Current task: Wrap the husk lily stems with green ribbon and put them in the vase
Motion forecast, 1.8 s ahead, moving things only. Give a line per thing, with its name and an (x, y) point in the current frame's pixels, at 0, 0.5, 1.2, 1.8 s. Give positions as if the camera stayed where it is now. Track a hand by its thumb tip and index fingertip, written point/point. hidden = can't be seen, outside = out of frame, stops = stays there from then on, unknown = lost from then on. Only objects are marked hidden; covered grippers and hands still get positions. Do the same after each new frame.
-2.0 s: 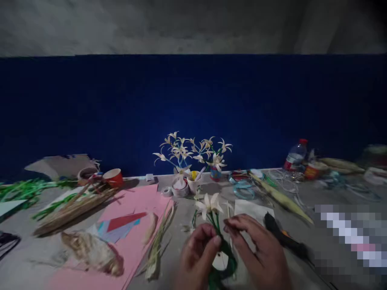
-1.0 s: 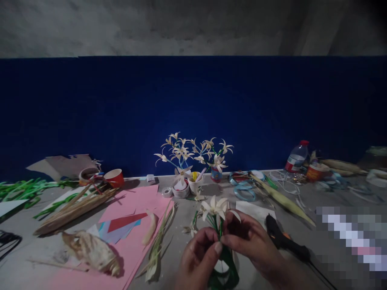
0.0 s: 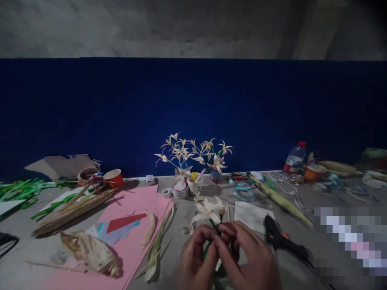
bunch of husk lilies with green stems: (212, 222) (213, 221) (209, 230) (208, 230)

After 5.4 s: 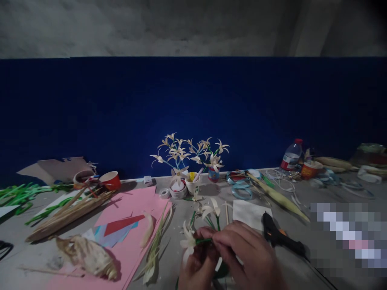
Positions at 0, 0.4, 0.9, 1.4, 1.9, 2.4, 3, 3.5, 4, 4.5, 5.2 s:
bunch of husk lilies with green stems: (203, 235) (205, 230) (204, 233) (205, 238) (209, 231) (206, 237) (212, 244) (211, 240) (212, 244) (202, 244) (202, 244)
green ribbon: hidden (219, 267) (217, 277) (212, 279) (224, 273) (220, 243) (225, 280) (221, 255) (228, 279) (218, 278) (223, 283)
right hand: (221, 240)/(212, 245) (234, 235)/(234, 241) (219, 253)/(225, 253) (219, 256)/(224, 254) (222, 253)/(228, 259) (219, 258)/(222, 269) (217, 268)/(226, 268) (218, 253)/(212, 255) (217, 250)/(224, 255) (215, 252)/(226, 256) (215, 270)/(221, 268)

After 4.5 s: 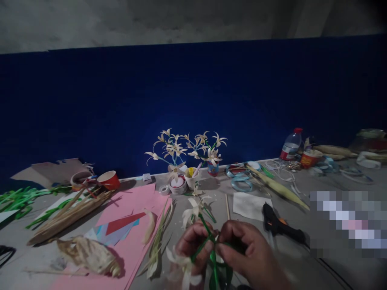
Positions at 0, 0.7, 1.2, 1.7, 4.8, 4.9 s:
single husk lily with green stem: (208, 209) (208, 209) (208, 209) (208, 209) (214, 201) (217, 203)
left hand: (212, 241)/(210, 240) (210, 253)/(206, 252) (212, 255)/(210, 252) (206, 254)/(206, 250) unknown
right hand: (215, 246)/(227, 250) (215, 265)/(222, 262) (215, 255)/(222, 254) (211, 248)/(220, 258) (210, 204)/(216, 209) (213, 209)/(219, 213)

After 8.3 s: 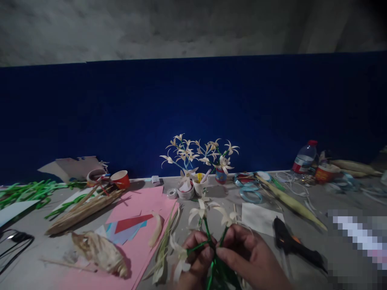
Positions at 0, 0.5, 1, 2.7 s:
right hand: (217, 250)/(227, 251) (217, 251)/(228, 248) (219, 248)/(220, 244) (217, 247)/(224, 248)

